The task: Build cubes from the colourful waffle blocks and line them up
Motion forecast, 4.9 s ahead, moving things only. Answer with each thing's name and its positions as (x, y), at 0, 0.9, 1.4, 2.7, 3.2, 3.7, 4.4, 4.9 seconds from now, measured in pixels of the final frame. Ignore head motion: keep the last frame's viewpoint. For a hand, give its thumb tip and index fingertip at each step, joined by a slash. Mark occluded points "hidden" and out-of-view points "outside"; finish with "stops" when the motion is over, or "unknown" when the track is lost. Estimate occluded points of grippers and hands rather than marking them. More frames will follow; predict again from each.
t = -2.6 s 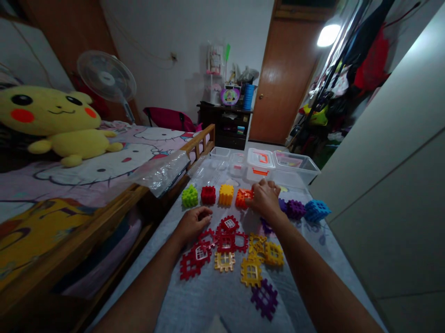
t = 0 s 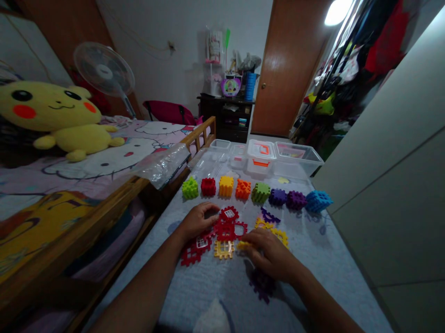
yellow square waffle tile: (245, 245) (250, 241) (245, 238) (227, 180) (227, 180) hidden hidden hidden
yellow square waffle tile: (280, 238) (275, 238) hidden (227, 177) stops
left hand: (219, 217)/(221, 212) (220, 217)/(221, 212) (219, 217)/(221, 212) (218, 217)/(221, 212) (218, 218)/(221, 212) (218, 217)/(222, 214) (217, 217)/(222, 216) (213, 211)/(217, 208)
right hand: (250, 250)/(243, 248) (281, 247)/(276, 234) (249, 250)/(244, 233) (225, 185)/(225, 174) (225, 188)/(224, 174) (231, 245)/(225, 241) (230, 257)/(230, 260) (241, 233)/(242, 243)

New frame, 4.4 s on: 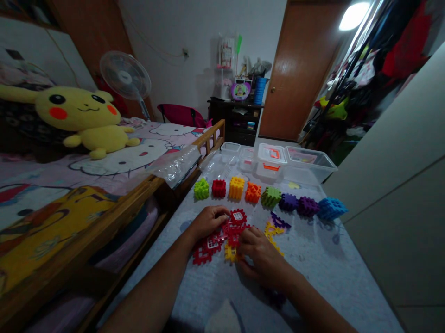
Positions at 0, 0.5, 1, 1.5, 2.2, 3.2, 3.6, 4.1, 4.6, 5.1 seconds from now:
yellow waffle tile with pale window: (232, 253) (242, 245) (251, 236) (251, 234) (238, 180) stops
purple square waffle tile: (275, 297) (275, 297) (275, 297) (275, 297) (275, 297) (273, 289) (276, 270) (303, 215) (311, 201) (311, 199)
left hand: (227, 218)/(233, 218) (224, 212)/(227, 210) stops
right hand: (240, 259)/(240, 262) (252, 236)/(253, 246) (255, 230)/(253, 222) (252, 246)/(248, 226) (236, 187)/(237, 174) (288, 300)/(268, 284) (286, 287)/(274, 261) (304, 226)/(302, 209) (313, 207)/(310, 197) (294, 225)/(285, 214)

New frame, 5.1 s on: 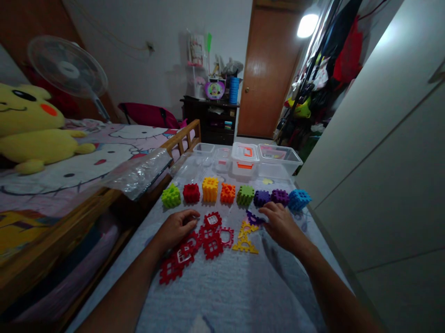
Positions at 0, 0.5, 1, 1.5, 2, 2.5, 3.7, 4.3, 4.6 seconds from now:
purple triangular waffle tile: (254, 218) (254, 217) (255, 217) (254, 216) (256, 217) (264, 208) (262, 193) stops
right hand: (267, 221)/(258, 211) (264, 221)/(259, 214) (267, 225)/(268, 227) (264, 225)/(263, 223) (264, 223)/(266, 224) (266, 202)/(269, 205) (256, 249)/(252, 251) (253, 229)/(249, 226) (254, 226)/(249, 228)

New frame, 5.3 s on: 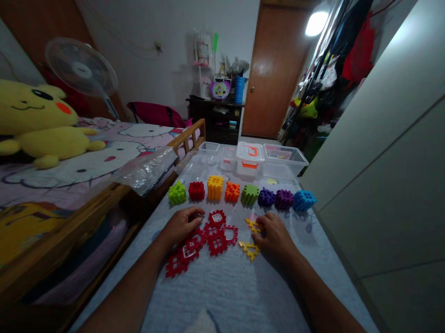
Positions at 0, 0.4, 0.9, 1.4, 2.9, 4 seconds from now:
yellow triangular waffle tile: (253, 226) (247, 247) (249, 246) (251, 247) (231, 195) (214, 177)
yellow triangular waffle tile: (250, 250) (250, 250) (249, 251) (251, 250) (229, 199) (214, 180)
right hand: (254, 234)/(255, 225) (254, 262)/(252, 247) (256, 262)/(254, 248) (264, 250)/(260, 247) (240, 203)/(239, 200) (222, 249)/(215, 231)

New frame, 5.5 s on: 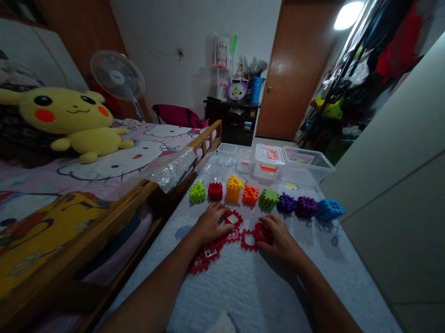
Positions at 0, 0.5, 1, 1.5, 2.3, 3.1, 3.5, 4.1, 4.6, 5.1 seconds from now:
red waffle tile with white window: (233, 218) (236, 218) (227, 222) (226, 222) (226, 220) (226, 221) (227, 222) (228, 223) (255, 236) (257, 238)
red waffle tile with arch opening: (249, 240) (249, 240) (249, 240) (249, 240) (245, 238) (248, 241) (267, 228) (263, 234) (259, 242) (261, 243)
red four-pane waffle tile: (262, 232) (262, 232) (261, 231) (254, 236) (253, 239) (254, 239) (268, 225) (264, 230) (262, 236) (263, 238)
left hand: (234, 227)/(232, 213) (230, 220)/(232, 211) (217, 228)/(229, 220) (228, 231)/(231, 210) (231, 228)/(231, 209) (231, 231)/(233, 212) (232, 232)/(233, 213) (234, 233)/(234, 214) (259, 250)/(262, 229) (262, 254)/(260, 231)
right hand: (260, 240)/(257, 222) (264, 242)/(256, 223) (263, 240)/(256, 223) (255, 245)/(252, 220) (251, 246)/(250, 244) (253, 251)/(249, 237) (266, 233)/(268, 220) (262, 240)/(261, 228) (272, 223)/(268, 214) (271, 224)/(267, 216)

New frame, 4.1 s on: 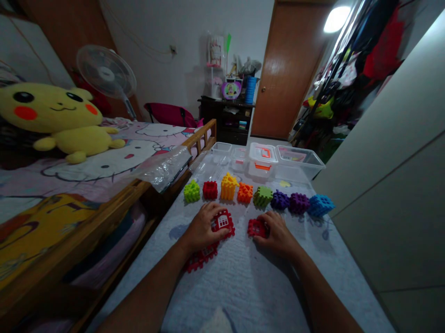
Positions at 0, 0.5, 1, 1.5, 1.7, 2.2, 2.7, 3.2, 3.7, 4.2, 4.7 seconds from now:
red waffle tile with white window: (222, 221) (250, 232) (252, 234) (254, 236) (238, 221) (210, 183) stops
red waffle tile with arch opening: (257, 230) (253, 238) (255, 240) (257, 241) (241, 225) (211, 188) (212, 189) hidden hidden hidden hidden
red four-pane waffle tile: (258, 227) (256, 233) (257, 235) (258, 236) (243, 222) (212, 186) (212, 187) hidden hidden hidden hidden
red four-pane waffle tile: (227, 230) (227, 230) (227, 230) (227, 230) (227, 230) (227, 230) (227, 230) (227, 230) (225, 233) (252, 226) (234, 235)
red waffle tile with white door: (208, 252) (208, 252) (208, 252) (208, 252) (208, 252) (208, 252) (208, 252) (208, 252) (208, 249) (232, 240) (227, 242)
left hand: (229, 230)/(229, 211) (254, 246)/(256, 225) (257, 250)/(255, 228) (255, 247)/(253, 233) (239, 232)/(242, 216) (210, 190)/(212, 179) (211, 192)/(213, 180) (211, 208)/(213, 195) (209, 265)/(214, 234) (225, 256)/(235, 220) (191, 274)/(202, 246)
right hand: (257, 236)/(255, 225) (266, 220)/(263, 211) (265, 221)/(261, 213) (265, 220)/(261, 212) (265, 220)/(261, 212) (265, 220)/(261, 213) (265, 221)/(261, 214) (257, 226)/(250, 219) (230, 239)/(223, 227) (255, 223)/(251, 217) (237, 249)/(231, 233)

